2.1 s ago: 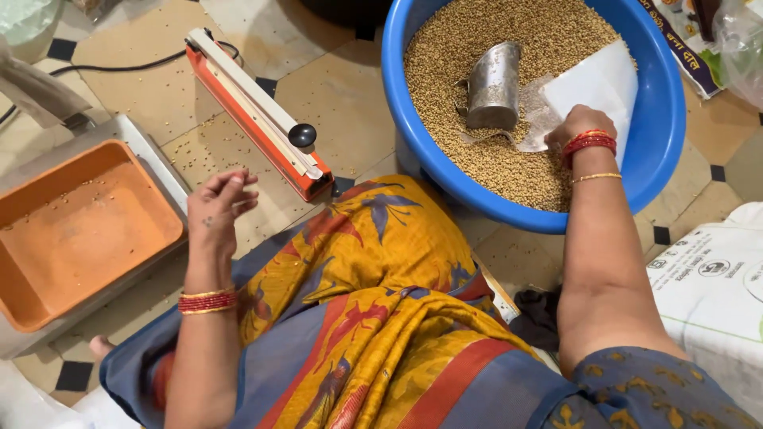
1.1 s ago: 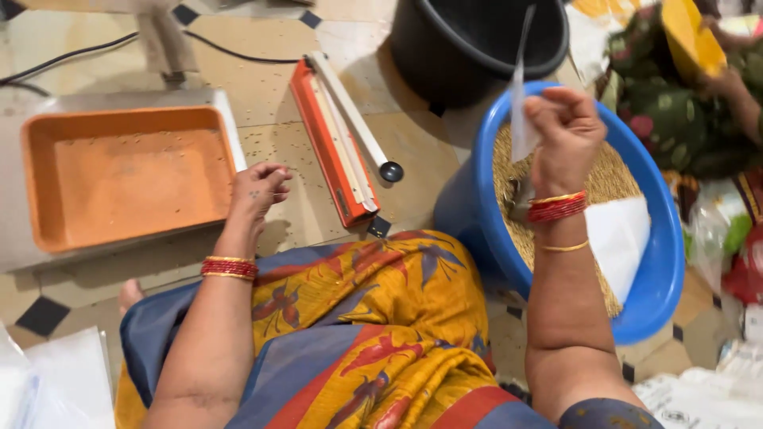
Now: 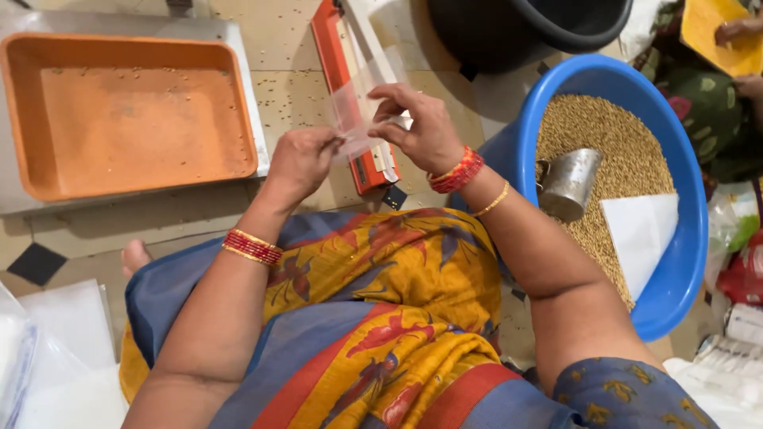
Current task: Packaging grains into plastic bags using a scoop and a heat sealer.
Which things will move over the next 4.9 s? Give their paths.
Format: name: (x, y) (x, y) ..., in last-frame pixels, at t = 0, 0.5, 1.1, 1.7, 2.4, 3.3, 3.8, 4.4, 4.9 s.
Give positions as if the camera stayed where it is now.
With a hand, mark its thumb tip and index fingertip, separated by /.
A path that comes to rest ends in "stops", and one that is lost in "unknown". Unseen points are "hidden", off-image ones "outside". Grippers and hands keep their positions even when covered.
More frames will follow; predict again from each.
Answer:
small clear plastic bag: (364, 105) (314, 122) (309, 122) (307, 115) (330, 109) (504, 95) (532, 152) (522, 117) (537, 138)
steel scoop cup: (570, 184) (571, 177) (574, 177) (657, 167) (566, 134) (693, 174) outside (551, 156) (713, 158)
left hand: (337, 142)/(338, 140) (323, 143)/(315, 131) (309, 156)/(321, 135) (311, 152)/(318, 125) (347, 151)/(360, 115) (562, 153)/(557, 132) (595, 133)/(601, 100) (545, 118)/(552, 69) (554, 141)/(563, 97)
right hand: (370, 131)/(373, 96) (526, 171)/(527, 165) (525, 187)/(528, 186) (606, 163)/(611, 163) (600, 139)/(609, 147) (652, 158)/(663, 159) (655, 157)/(651, 154) (513, 155)/(514, 142) (673, 141)/(683, 144)

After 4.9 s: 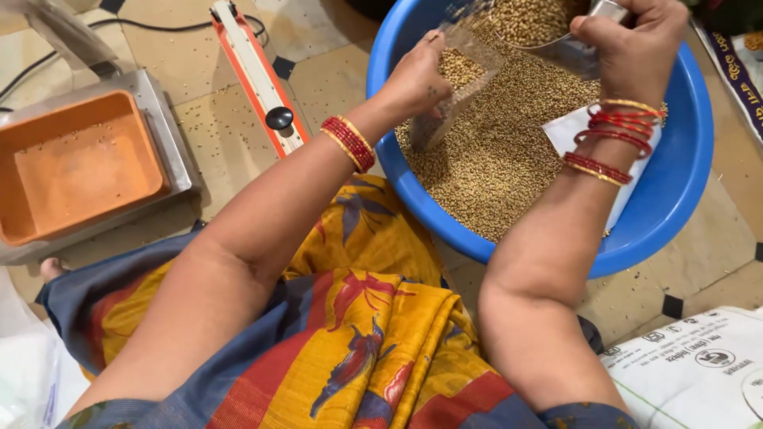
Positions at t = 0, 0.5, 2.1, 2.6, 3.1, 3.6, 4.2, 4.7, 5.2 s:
small clear plastic bag: (455, 86) (453, 85) hidden (195, 140) (125, 122) (135, 133) stops
steel scoop cup: (551, 29) (555, 25) (483, 115) (529, 87) stops
right hand: (581, 24)/(594, 21) (561, 42)/(572, 37) (474, 21)/(468, 9) (458, 108)/(471, 119) (442, 73)/(455, 96) (465, 38)/(474, 69) (462, 38)/(480, 51) (496, 23)/(496, 41) (134, 64)/(146, 79)

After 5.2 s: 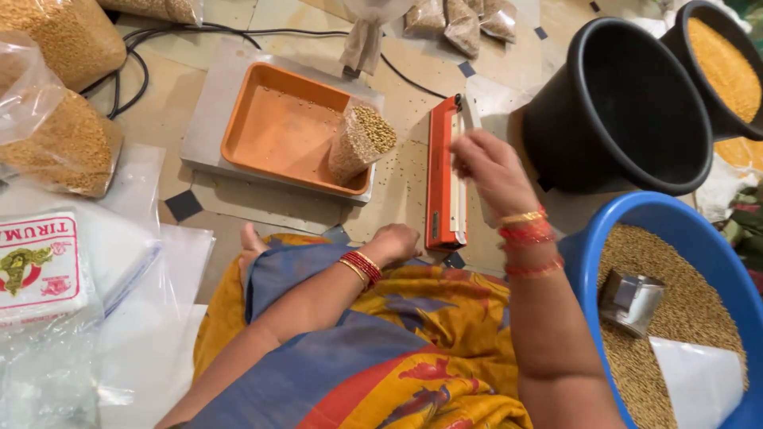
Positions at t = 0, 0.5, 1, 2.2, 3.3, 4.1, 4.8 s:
left hand: (420, 261)/(410, 251) (425, 274)/(421, 263) (423, 274)/(429, 260) (410, 267)/(403, 259) (423, 260)/(419, 256) (417, 259)/(412, 249) (364, 239)/(344, 215)
right hand: (462, 141)/(453, 150) (336, 118)/(341, 115) (345, 102)/(348, 103) (637, 260)/(636, 271) (341, 117)/(342, 111) (632, 305)/(655, 300) (567, 311)/(603, 314)

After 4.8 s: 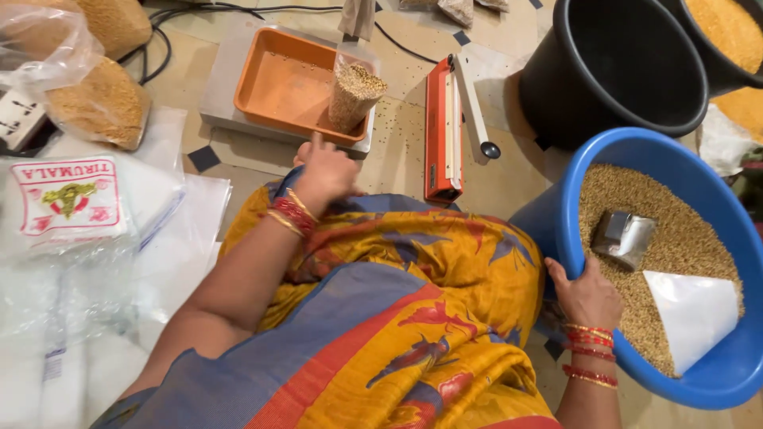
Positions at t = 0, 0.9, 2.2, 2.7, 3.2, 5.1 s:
left hand: (363, 199)/(346, 179) (342, 165)/(327, 148) (266, 113)/(271, 105) unknown
right hand: (548, 261)/(584, 266) (553, 248)/(577, 260) (557, 223)/(575, 215) (559, 222)/(574, 214) (536, 240)/(563, 228) unknown

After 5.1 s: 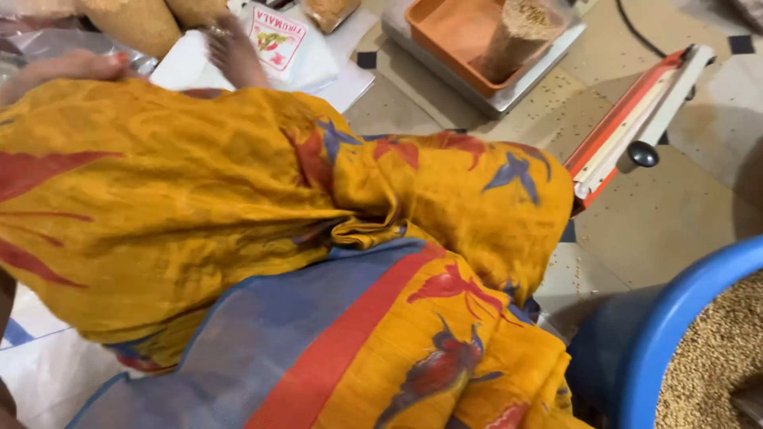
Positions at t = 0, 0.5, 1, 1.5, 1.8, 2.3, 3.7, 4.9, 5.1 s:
small clear plastic bag: (520, 38) (520, 38) (520, 38) outside outside outside (566, 140) (553, 121) (565, 143)
orange and white heat sealer: (626, 129) (626, 129) (626, 129) (636, 74) (639, 88) (656, 116) (623, 154) stops

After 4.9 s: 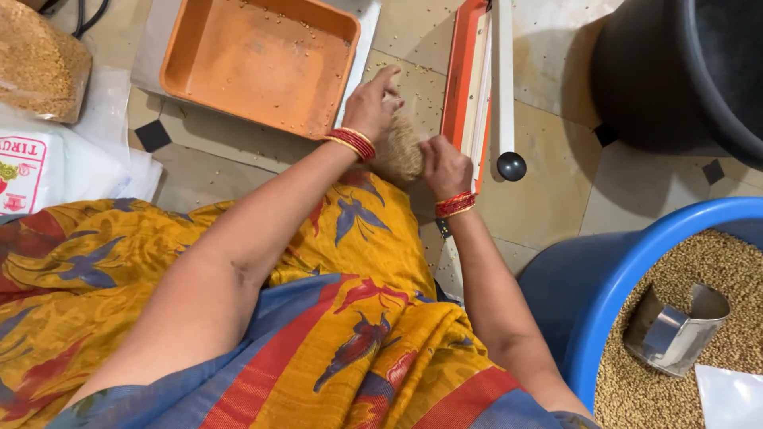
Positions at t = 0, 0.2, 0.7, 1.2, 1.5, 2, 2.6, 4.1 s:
small clear plastic bag: (397, 145) (416, 138) (427, 136) (427, 130) (430, 128) (428, 125) (431, 113) (434, 109)
left hand: (399, 110)/(401, 85) (423, 180)/(420, 171) (403, 128)/(375, 141) (408, 124)/(378, 125) (409, 126)/(385, 120) (408, 121)/(392, 118) (391, 100)/(398, 105) (400, 129)/(394, 116)
right hand: (424, 142)/(431, 148) (449, 135)/(453, 142) (462, 130)/(462, 138) (466, 136)/(468, 146) (523, 128)/(512, 120) (470, 137)/(483, 124) (475, 127)/(491, 121) (454, 120)/(439, 111)

